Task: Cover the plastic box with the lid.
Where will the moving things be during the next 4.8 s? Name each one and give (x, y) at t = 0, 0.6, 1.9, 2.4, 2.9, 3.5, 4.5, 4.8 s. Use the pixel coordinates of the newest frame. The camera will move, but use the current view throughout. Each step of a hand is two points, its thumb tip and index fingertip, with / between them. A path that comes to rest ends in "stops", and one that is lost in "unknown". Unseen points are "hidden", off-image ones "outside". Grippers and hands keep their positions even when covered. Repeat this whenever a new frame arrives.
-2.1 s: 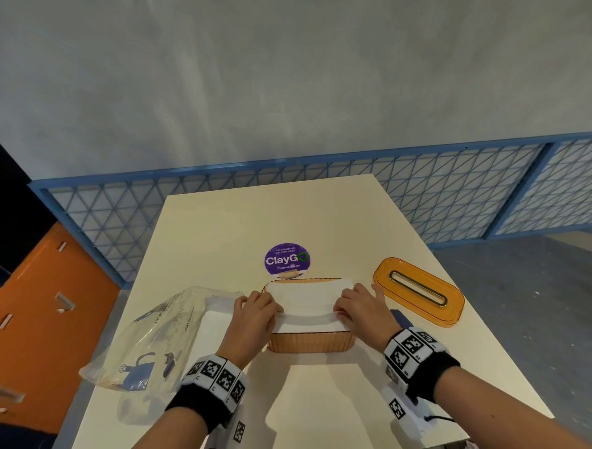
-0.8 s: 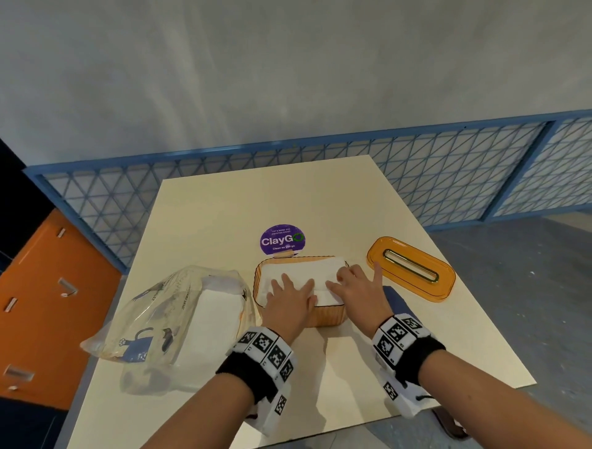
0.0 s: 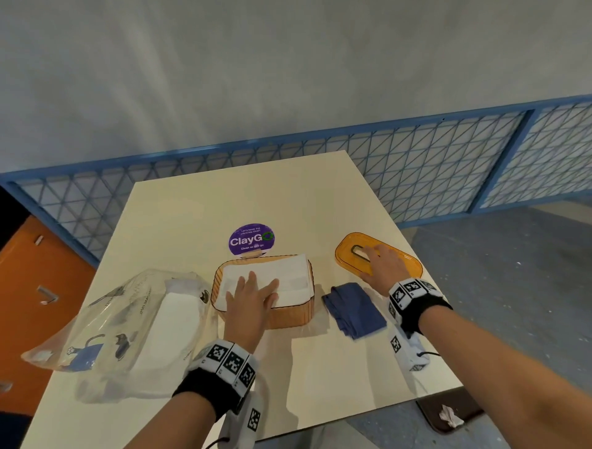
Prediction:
white tissue paper stack: (265, 280) (270, 277) (240, 281) stops
orange slotted lid: (377, 258) (373, 263) (266, 286) (274, 285) (268, 287) (274, 289) (268, 290) (273, 290)
left hand: (273, 289)/(276, 276) (274, 290)/(277, 276) (222, 298)/(226, 292) (256, 286)/(261, 279) (256, 295)/(259, 291) (252, 301)/(257, 296) (250, 298)/(256, 300) (258, 312)/(263, 302)
right hand: (360, 272)/(365, 247) (365, 285)/(374, 242) (278, 321)/(254, 260) (288, 281)/(288, 279) (290, 295)/(285, 293) (289, 300)/(277, 295) (291, 286)/(284, 290) (286, 294)/(278, 295)

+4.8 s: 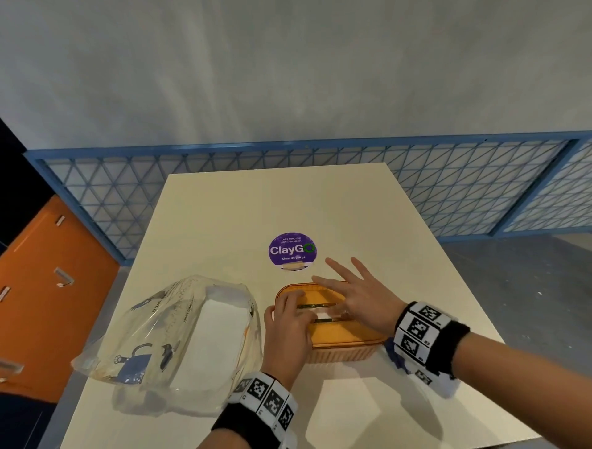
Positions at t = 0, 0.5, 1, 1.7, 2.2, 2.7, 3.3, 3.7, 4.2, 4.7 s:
white tissue paper stack: (322, 313) (315, 312) (316, 313) (317, 317) (346, 321) (349, 322) (346, 318) (345, 319) (339, 318) (339, 322)
orange slotted lid: (329, 314) (330, 314) (331, 314) (339, 324) (343, 325) (345, 325) (333, 316) stops
orange ribbed plastic box: (330, 343) (330, 343) (330, 343) (338, 353) (342, 353) (343, 355) (331, 345) stops
left hand: (310, 335)/(317, 325) (307, 330)/(315, 322) (303, 328)/(312, 320) (302, 326)/(310, 322) (311, 327)/(314, 319) (328, 311)/(328, 300) (323, 306)/(325, 300) (309, 301)/(312, 298) (295, 306)/(297, 298) (296, 306)/(296, 301)
right hand: (344, 319)/(333, 319) (346, 327)/(327, 320) (348, 326)/(331, 321) (345, 329)/(324, 320) (338, 308)/(333, 301) (349, 323)/(342, 305) (343, 303)/(335, 295) (358, 303)/(352, 297) (369, 303)/(358, 304) (369, 315)/(362, 307)

